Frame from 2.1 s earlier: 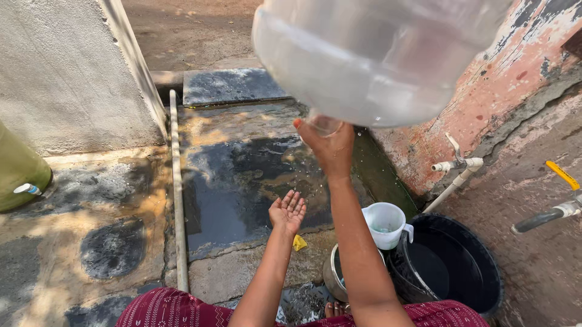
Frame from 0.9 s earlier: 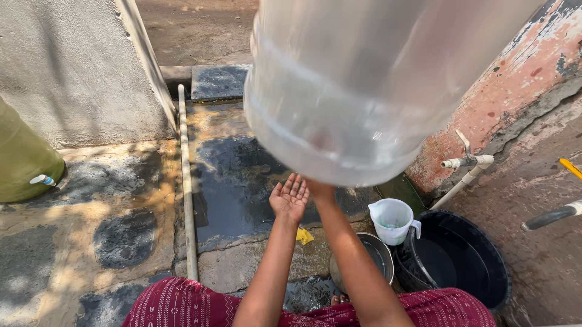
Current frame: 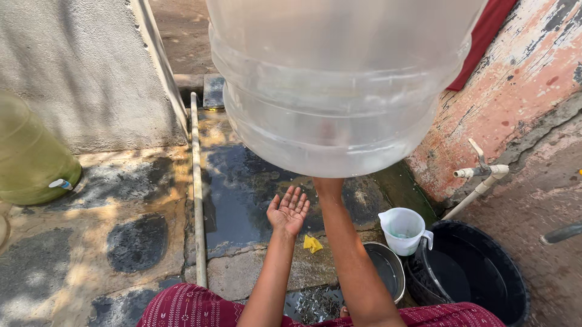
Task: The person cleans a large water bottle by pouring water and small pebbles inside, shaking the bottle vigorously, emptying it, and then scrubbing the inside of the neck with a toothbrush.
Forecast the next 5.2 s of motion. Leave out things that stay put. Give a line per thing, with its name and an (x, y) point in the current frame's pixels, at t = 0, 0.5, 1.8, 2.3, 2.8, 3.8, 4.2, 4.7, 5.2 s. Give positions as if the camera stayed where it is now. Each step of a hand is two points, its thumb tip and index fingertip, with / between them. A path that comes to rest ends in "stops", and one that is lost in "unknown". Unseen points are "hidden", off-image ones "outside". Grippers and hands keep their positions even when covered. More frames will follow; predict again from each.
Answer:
left hand: (277, 197)/(292, 187) (282, 191)/(295, 183) (381, 191)/(392, 187) unknown

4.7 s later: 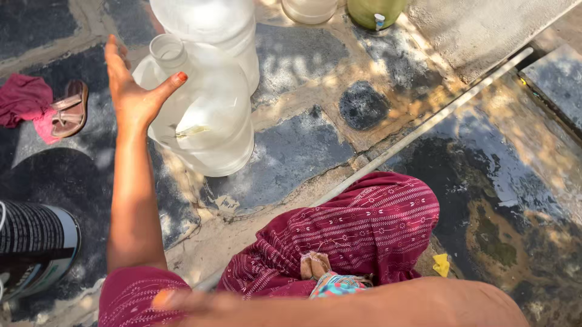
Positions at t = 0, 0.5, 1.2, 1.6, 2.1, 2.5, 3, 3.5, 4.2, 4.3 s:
large translucent water bottle: (195, 109) (324, 75) (551, 148) outside outside outside outside outside (559, 251) (550, 248)
left hand: (182, 80)/(113, 36) (286, 61)/(271, 37) (544, 104)/(571, 75) outside outside outside outside outside outside outside
right hand: outside (340, 283)/(306, 244) outside (483, 321)/(479, 322) (477, 326)/outside (486, 307)/(477, 309) outside outside outside outside

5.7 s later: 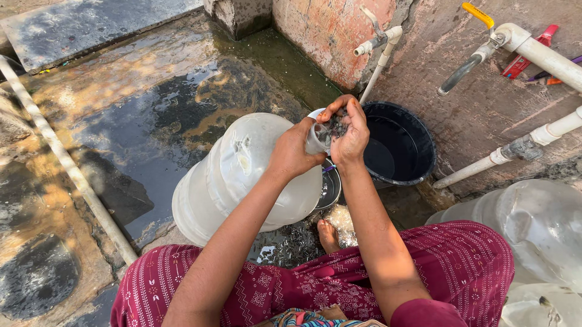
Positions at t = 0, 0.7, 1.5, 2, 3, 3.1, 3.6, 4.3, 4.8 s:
large translucent water bottle: (247, 177) (233, 170) (217, 161) (219, 161) (232, 159) (230, 160) (250, 168) (250, 180) (245, 180)
handful of small dark pebbles: hidden hidden hidden hidden (305, 187) (306, 181) (317, 173) (315, 109) (301, 115)
left hand: (322, 157)/(314, 127) (282, 151)/(273, 115) (217, 159)/(210, 130) (219, 159)/(210, 129) (237, 154)/(227, 122) (240, 154)/(229, 122) (291, 154)/(278, 129) (299, 148)/(287, 124) (300, 146)/(285, 120)
right hand: (355, 99)/(337, 108) (355, 96)/(343, 103) (291, 197)/(293, 181) (298, 208)/(298, 208) (308, 176)/(306, 174) (309, 170)/(306, 168) (320, 162)/(317, 161) (336, 85)/(315, 85) (323, 82)/(292, 104)

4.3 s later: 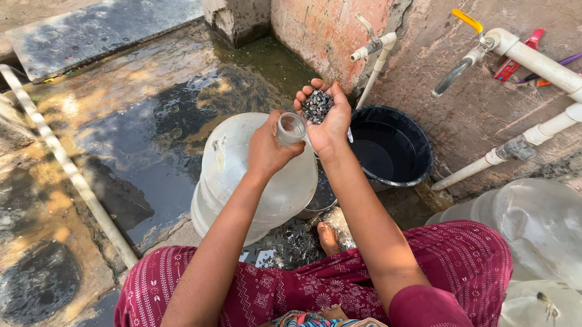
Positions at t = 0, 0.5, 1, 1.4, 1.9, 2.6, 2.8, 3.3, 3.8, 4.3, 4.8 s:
large translucent water bottle: (255, 177) (249, 178) (245, 180) (244, 180) (245, 173) (225, 159) (227, 158) (231, 158) (246, 163) (256, 165) (256, 173)
handful of small dark pebbles: (316, 106) (303, 112) (303, 109) hidden hidden hidden hidden hidden hidden hidden hidden
handful of small dark pebbles: hidden hidden hidden hidden hidden hidden hidden hidden (317, 182) (324, 170) (322, 109)
left hand: (302, 145)/(289, 122) (303, 143)/(287, 118) (299, 146)/(284, 116) (302, 147)/(284, 112) (296, 147)/(282, 118) (226, 158)/(210, 131) (226, 157)/(210, 131) (232, 151)/(213, 124) (269, 150)/(251, 123) (297, 146)/(282, 122) (302, 147)/(287, 122)
right hand: (336, 82)/(316, 83) (324, 79)/(294, 101) (323, 85)/(289, 93) (331, 96)/(283, 100) (344, 99)/(310, 98) (293, 196)/(300, 176) (293, 201)/(294, 182) (302, 185)/(300, 181) (318, 171)/(315, 171) (327, 159)/(322, 155) (341, 88)/(328, 87)

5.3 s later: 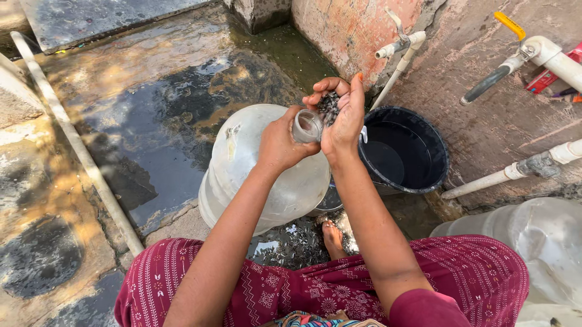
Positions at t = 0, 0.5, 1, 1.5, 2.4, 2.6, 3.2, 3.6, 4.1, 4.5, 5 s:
large translucent water bottle: (264, 168) (259, 170) (261, 166) (249, 158) (239, 168) (240, 174) (238, 185) (232, 180) (237, 173) (236, 166) hidden
purple and teal toothbrush: (340, 184) (340, 184) (340, 184) (337, 181) (332, 178) (329, 193) (246, 109) (214, 101) (228, 85) (228, 100) hidden
handful of small dark pebbles: (329, 107) (320, 121) hidden hidden hidden hidden hidden hidden hidden hidden hidden
left hand: (318, 146)/(305, 114) (323, 145)/(304, 104) (323, 143)/(307, 117) (269, 149)/(258, 120) (227, 119)/(227, 118) (210, 111)/(232, 115) (192, 109)/(232, 118) (184, 104)/(226, 116) (209, 105)/(227, 113) (220, 109)/(226, 111) unknown
right hand: (361, 77)/(324, 90) (367, 82)/(313, 95) (368, 92)/(310, 95) (336, 125)/(329, 133) (340, 177)/(340, 176) (342, 186)/(343, 181) (258, 93)/(256, 81) (214, 83)/(222, 86) (225, 56)/(235, 68) (226, 80)/(239, 84) unknown

